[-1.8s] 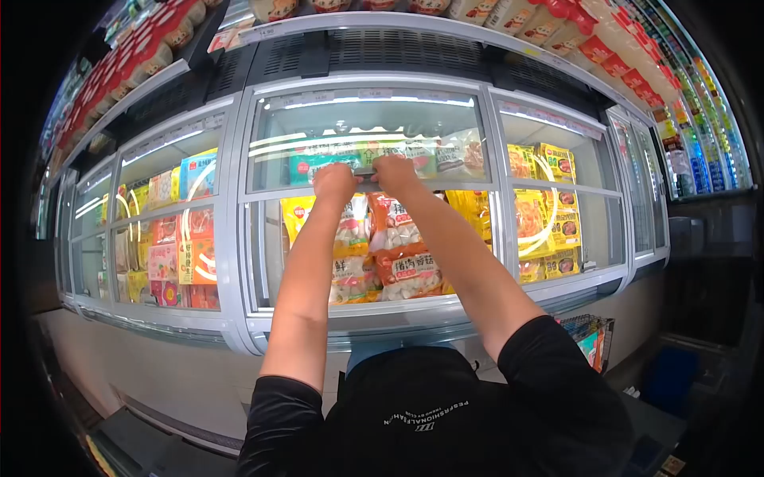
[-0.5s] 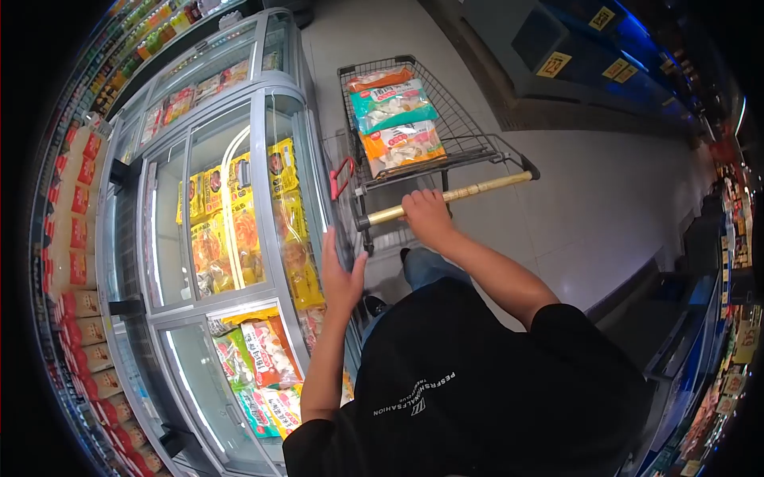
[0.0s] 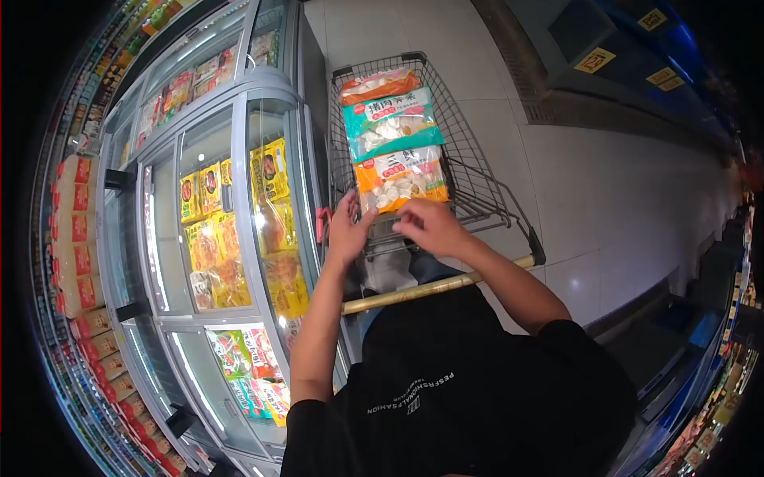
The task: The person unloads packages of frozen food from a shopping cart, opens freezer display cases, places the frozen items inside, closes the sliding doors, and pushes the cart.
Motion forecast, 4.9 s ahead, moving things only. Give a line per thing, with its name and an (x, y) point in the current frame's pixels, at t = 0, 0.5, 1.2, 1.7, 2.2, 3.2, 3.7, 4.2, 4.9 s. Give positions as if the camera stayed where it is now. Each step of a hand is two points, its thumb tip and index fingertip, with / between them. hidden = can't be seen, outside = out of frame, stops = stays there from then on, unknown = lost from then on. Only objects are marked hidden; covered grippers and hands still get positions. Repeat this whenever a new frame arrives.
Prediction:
yellow-orange dumpling bag: (402, 180) (400, 185) (402, 183) (408, 187) (308, 253) (260, 450) (267, 433) (312, 412) (304, 416)
left hand: (374, 208)/(355, 191) (375, 202)/(350, 201) (371, 196)/(369, 198) (374, 194)/(377, 189) (254, 320)/(256, 292) (274, 454)/(268, 433) (279, 437)/(274, 429) (323, 417)/(324, 414) (313, 421)/(313, 419)
right hand: (396, 230)/(404, 219) (427, 188)/(431, 183) (432, 182)/(429, 179) (437, 173)/(419, 168) (429, 227)/(385, 203) (257, 396)/(263, 396) (260, 410)/(264, 409) (311, 404)/(315, 397) (303, 402)/(304, 392)

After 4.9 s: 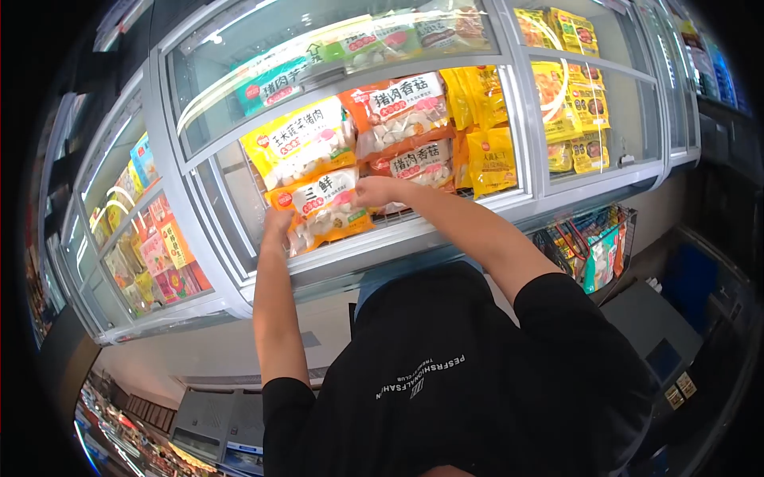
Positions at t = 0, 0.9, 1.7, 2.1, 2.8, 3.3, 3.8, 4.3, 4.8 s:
teal dumpling bag: (602, 259) (602, 259) (602, 259) (600, 260) (590, 272) (606, 325) (576, 307) (504, 296) (478, 292)
left hand: (295, 211)/(292, 204) (558, 248)/(568, 237) (596, 293)/(601, 281) (608, 264)/(607, 241) (611, 271)/(611, 269) (630, 330)/(631, 320) (589, 311)/(595, 291) (458, 309)/(486, 276) (391, 337)/(442, 287)
right hand: (357, 210)/(359, 197) (593, 352)/(601, 334) (602, 327)/(601, 323) (608, 291)/(602, 289) (599, 301)/(599, 294) (603, 370)/(613, 356) (602, 370)/(615, 332) (608, 305)/(569, 287) (571, 279)/(521, 272)

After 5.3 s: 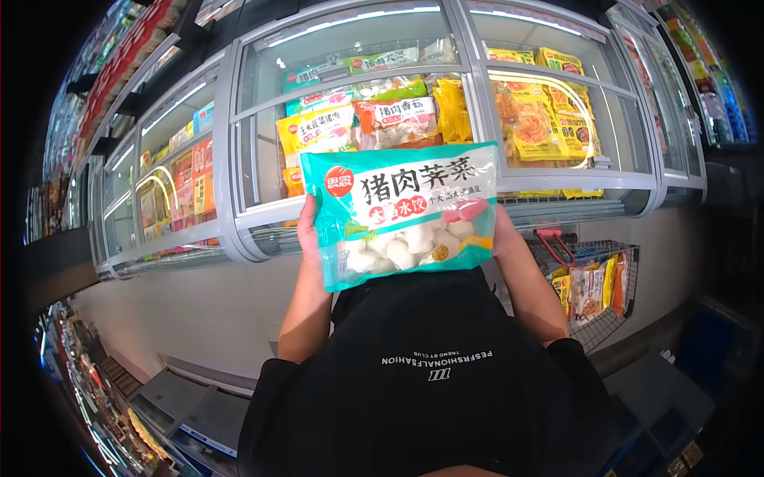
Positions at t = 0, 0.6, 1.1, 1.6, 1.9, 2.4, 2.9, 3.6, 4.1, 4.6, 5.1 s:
teal dumpling bag: (402, 216) (354, 208) (311, 145) (315, 105) (310, 86) (311, 79) (308, 77) (315, 72) stops
left hand: (306, 193)/(349, 172) (279, 216)/(308, 190) (282, 150)/(285, 143) (289, 109)/(287, 106) (284, 89)/(272, 82) (309, 104)/(300, 83) (311, 107)/(304, 89) (390, 220)/(395, 206) (516, 279)/(529, 277) (585, 322)/(596, 318) (627, 288)/(628, 273)
right hand: (475, 189)/(442, 196) (414, 180)/(393, 189) (353, 120)/(340, 129) (348, 95)/(342, 99) (340, 84)/(342, 84) (332, 83)/(345, 72) (355, 135)/(354, 137) (466, 216)/(469, 209) (553, 350)/(556, 348) (596, 356)/(598, 355) (621, 316)/(619, 323)

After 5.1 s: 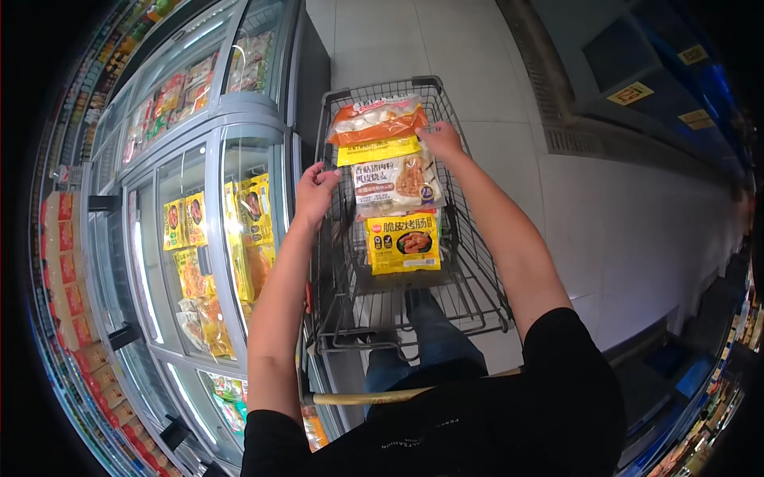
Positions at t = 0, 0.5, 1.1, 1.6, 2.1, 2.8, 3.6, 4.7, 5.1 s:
brown-orange dumpling bag: (377, 120) (379, 120) (389, 136) (378, 305) (261, 445) (276, 466) (274, 467) (277, 473) (267, 455)
left hand: (340, 174)/(324, 165) (352, 129)/(342, 133) (337, 135)/(336, 138) (307, 361)/(306, 352) (228, 465)/(238, 445) outside/(256, 473) outside/(255, 470) outside (268, 472)/(266, 459)
right hand: (417, 132)/(436, 123) (410, 122)/(416, 124) (430, 133)/(426, 121) (456, 350)/(449, 321) outside (243, 452)/(248, 455) outside/(264, 464) (261, 474)/(266, 470) (237, 446)/(251, 453)

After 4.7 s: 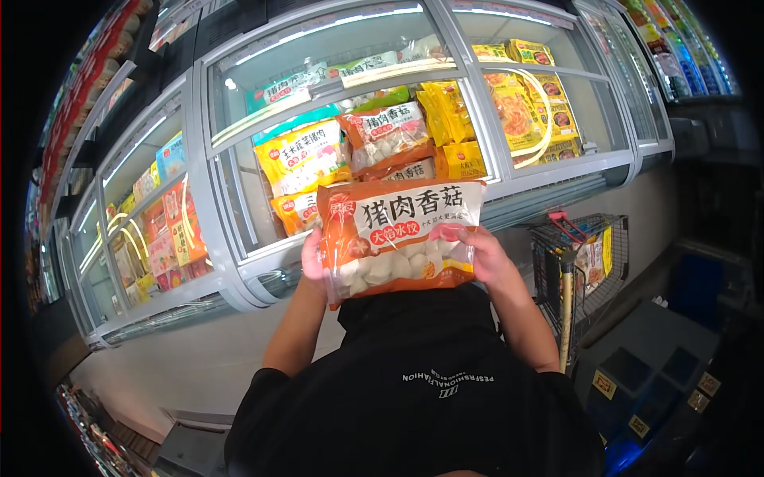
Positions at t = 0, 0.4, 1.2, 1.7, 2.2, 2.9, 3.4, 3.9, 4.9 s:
sliding glass freezer door: (325, 66) (325, 66) (325, 66) (325, 66) (325, 66) (325, 66) (326, 62) (324, 64) (344, 145)
brown-orange dumpling bag: (400, 237) (404, 207) (394, 132) (403, 194) (401, 189) stops
left hand: (309, 229)/(350, 217) (322, 196)/(339, 186) (361, 135)/(363, 132) (377, 199)/(377, 197) (376, 200)/(369, 200) (345, 133)/(336, 112) (320, 111)/(309, 87) (321, 116)/(313, 87) (349, 224)/(342, 190)
right hand: (459, 230)/(438, 228) (471, 173)/(444, 191) (421, 110)/(414, 117) (420, 174)/(416, 180) (421, 177)/(430, 176) (437, 188)/(436, 175) (350, 101)/(339, 76) (348, 105)/(333, 83) (382, 208)/(358, 180)

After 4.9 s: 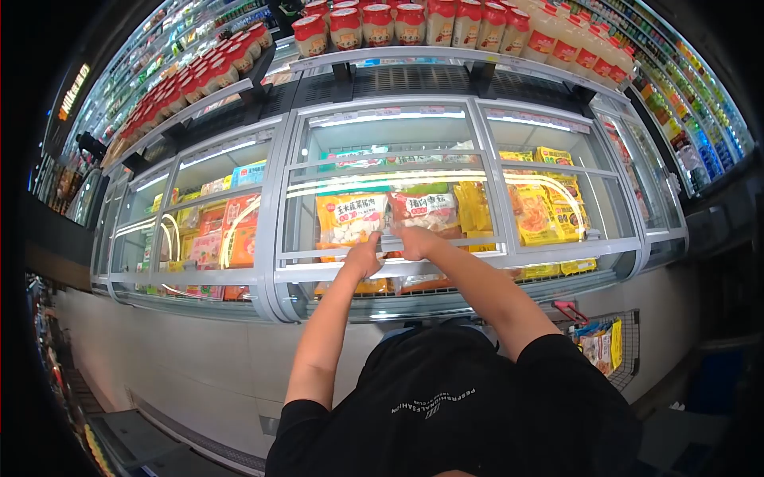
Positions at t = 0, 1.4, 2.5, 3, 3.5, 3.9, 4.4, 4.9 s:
sliding glass freezer door: (388, 209) (416, 216) stops
wire shopping cart: (599, 343) (585, 370) (580, 369) (597, 358) (614, 340) (625, 324) (633, 315) (636, 309)
left hand: (377, 262)/(379, 235) (517, 379)/(543, 347) (558, 371)/(556, 367) (589, 365)/(588, 359) (621, 339)/(617, 335) (636, 318)/(633, 316) (651, 305)/(648, 303) (656, 298)/(654, 296)
right hand: (405, 253)/(392, 230) (567, 403)/(583, 397) (552, 452)/(551, 452) (585, 436)/(585, 437) (615, 404)/(615, 406) (631, 381)/(631, 382) (649, 363)/(648, 365) (656, 352)/(655, 354)

